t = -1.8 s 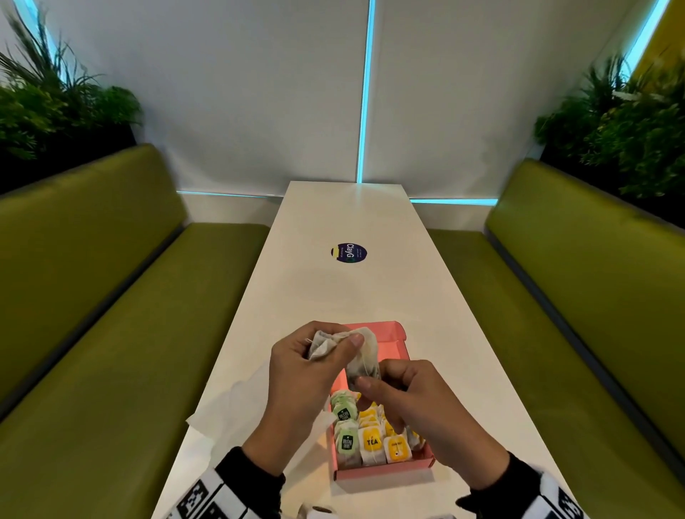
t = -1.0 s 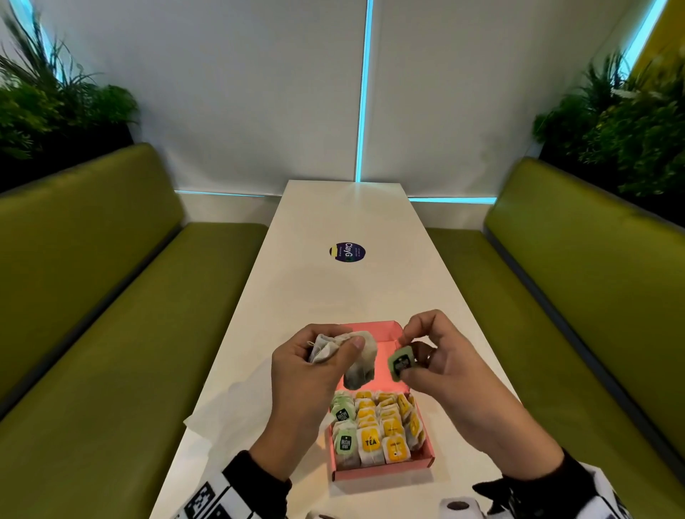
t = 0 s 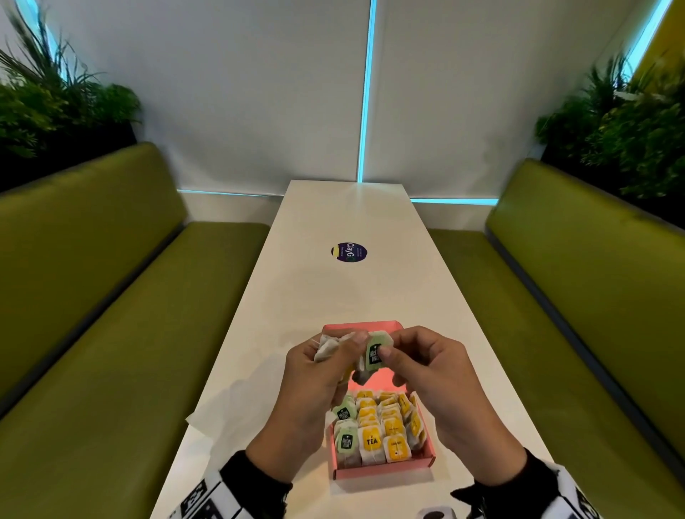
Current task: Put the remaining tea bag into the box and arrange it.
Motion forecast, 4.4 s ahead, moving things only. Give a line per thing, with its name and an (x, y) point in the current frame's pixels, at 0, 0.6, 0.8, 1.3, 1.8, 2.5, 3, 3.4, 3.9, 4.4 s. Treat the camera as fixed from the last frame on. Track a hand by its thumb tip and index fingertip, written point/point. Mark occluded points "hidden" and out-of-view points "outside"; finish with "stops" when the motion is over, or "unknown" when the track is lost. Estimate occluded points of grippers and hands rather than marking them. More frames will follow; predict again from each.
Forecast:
tea bag with green tag: (374, 354) (354, 382) (346, 389) (360, 417) (360, 397) (348, 424) (343, 423) (344, 423) hidden hidden
left hand: (364, 335)/(369, 340) (361, 390)/(356, 375) (352, 397)/(348, 393) (331, 416)/(333, 404) (336, 448)/(342, 431) (340, 454)/(342, 437) (340, 450)/(335, 446) (343, 440)/(333, 420) (337, 420)/(324, 440) (320, 392)/(346, 393)
right hand: (378, 348)/(380, 348) (361, 376)/(357, 374) (352, 379)/(347, 377) (367, 403)/(358, 403) (369, 392)/(365, 391) (357, 411)/(345, 409) (344, 411)/(345, 403) (354, 448)/(349, 446) (356, 467)/(342, 455) (344, 414)/(347, 400)

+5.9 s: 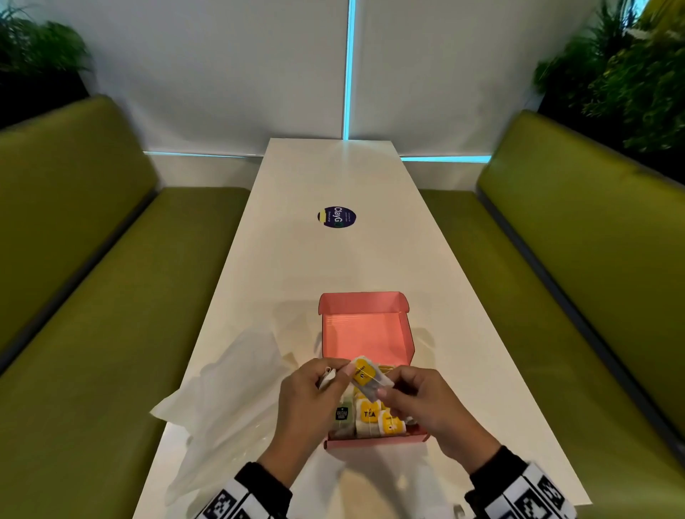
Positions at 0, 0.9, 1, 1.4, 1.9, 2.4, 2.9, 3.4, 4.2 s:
tea bag with yellow tag: (369, 378) (436, 412) (433, 415) (421, 413) (417, 411) (415, 410) hidden hidden hidden
tea bag with yellow tag: hidden hidden hidden hidden hidden hidden hidden (388, 391) (387, 374)
left hand: (351, 367)/(358, 371) (389, 407)/(392, 398) (396, 408)/(396, 400) (384, 414)/(389, 397) (380, 414)/(383, 400) (378, 481)/(384, 444) (406, 436)/(391, 444) (399, 404)/(392, 350) (390, 382)/(389, 375)
right hand: (374, 391)/(380, 397) (443, 420)/(443, 415) (439, 423)/(433, 415) (411, 415)/(419, 415) (410, 406)/(423, 398) (414, 404)/(424, 392) (413, 409)/(432, 388) (385, 401)/(383, 375) (397, 372)/(395, 371)

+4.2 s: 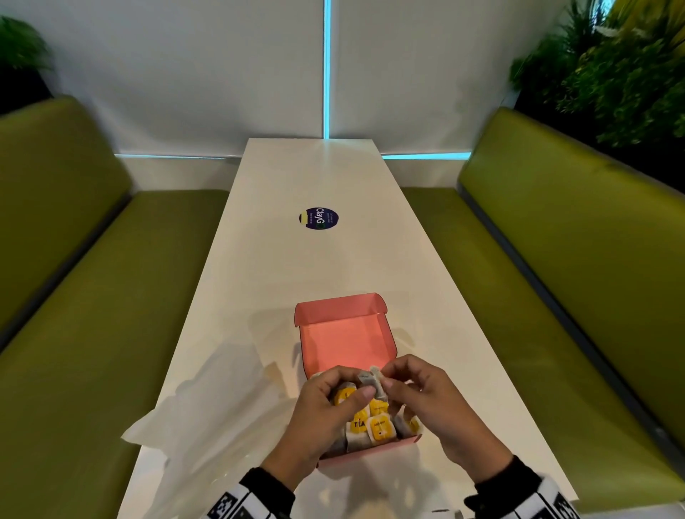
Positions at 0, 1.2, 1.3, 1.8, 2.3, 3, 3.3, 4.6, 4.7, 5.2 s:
tea bag with yellow tag: (371, 383) (415, 396) (409, 412) (404, 425) (403, 409) (407, 411) (404, 410) hidden hidden hidden
tea bag with yellow tag: (345, 394) hidden hidden hidden hidden hidden hidden (373, 376) (375, 375) (379, 374)
left hand: (374, 392)/(373, 384) (376, 395)/(372, 387) (379, 428)/(377, 411) (370, 464)/(364, 445) (387, 449)/(367, 448) (362, 406)/(363, 407) (362, 403)/(364, 406) (373, 384)/(367, 334) (380, 383)/(371, 332) (362, 369)/(382, 364)
right hand: (381, 381)/(379, 379) (411, 403)/(411, 397) (408, 416)/(414, 418) (398, 427)/(401, 427) (391, 415)/(412, 387) (396, 410)/(409, 403) (400, 412)/(407, 402) (389, 369)/(388, 348) (374, 377)/(372, 370) (387, 359)/(401, 383)

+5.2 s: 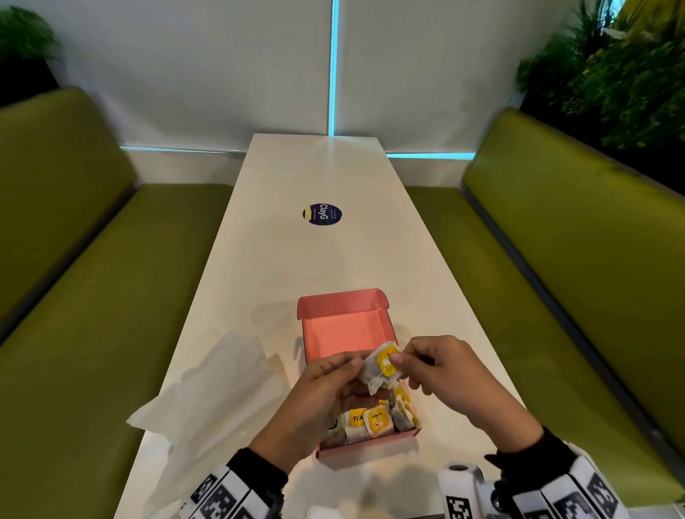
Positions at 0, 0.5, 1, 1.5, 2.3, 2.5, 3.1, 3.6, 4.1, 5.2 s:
pink cardboard box: (354, 372) (354, 372) (354, 372) (354, 372) (354, 372) (354, 372) (354, 372) (354, 372) (356, 362) (352, 319)
white plastic bag: (215, 414) (215, 414) (215, 414) (215, 414) (215, 414) (215, 414) (215, 414) (215, 414) (215, 414) (222, 395)
tea bag with yellow tag: (381, 366) (379, 381) (390, 374) (384, 419) hidden hidden hidden hidden hidden hidden
left hand: (364, 361)/(383, 357) (380, 398)/(383, 368) (365, 395)/(369, 371) (362, 446)/(359, 425) (364, 391)/(364, 388) (366, 390)/(365, 386) (356, 430)/(357, 410) (356, 464)/(355, 458) (329, 448)/(338, 455) (240, 480)/(248, 462)
right hand: (389, 352)/(402, 375) (380, 378)/(392, 378) (394, 373)/(391, 373) (393, 426)/(382, 420) (387, 426)/(378, 430) (381, 425)/(380, 431) (386, 401)/(372, 375) (383, 472)/(372, 445) (399, 439)/(383, 440) (272, 374)/(276, 374)

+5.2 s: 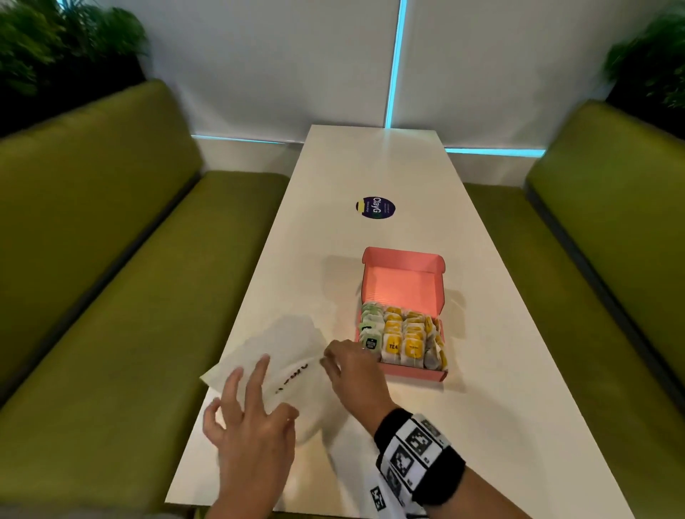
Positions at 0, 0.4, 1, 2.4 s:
white plastic bag: (276, 372) (315, 361) (353, 390) outside
left hand: (288, 454)/(297, 439) (282, 372)/(274, 316) (350, 388)/(350, 331) outside
right hand: (322, 360)/(325, 360) (364, 344)/(344, 333) (378, 364)/(356, 343) outside

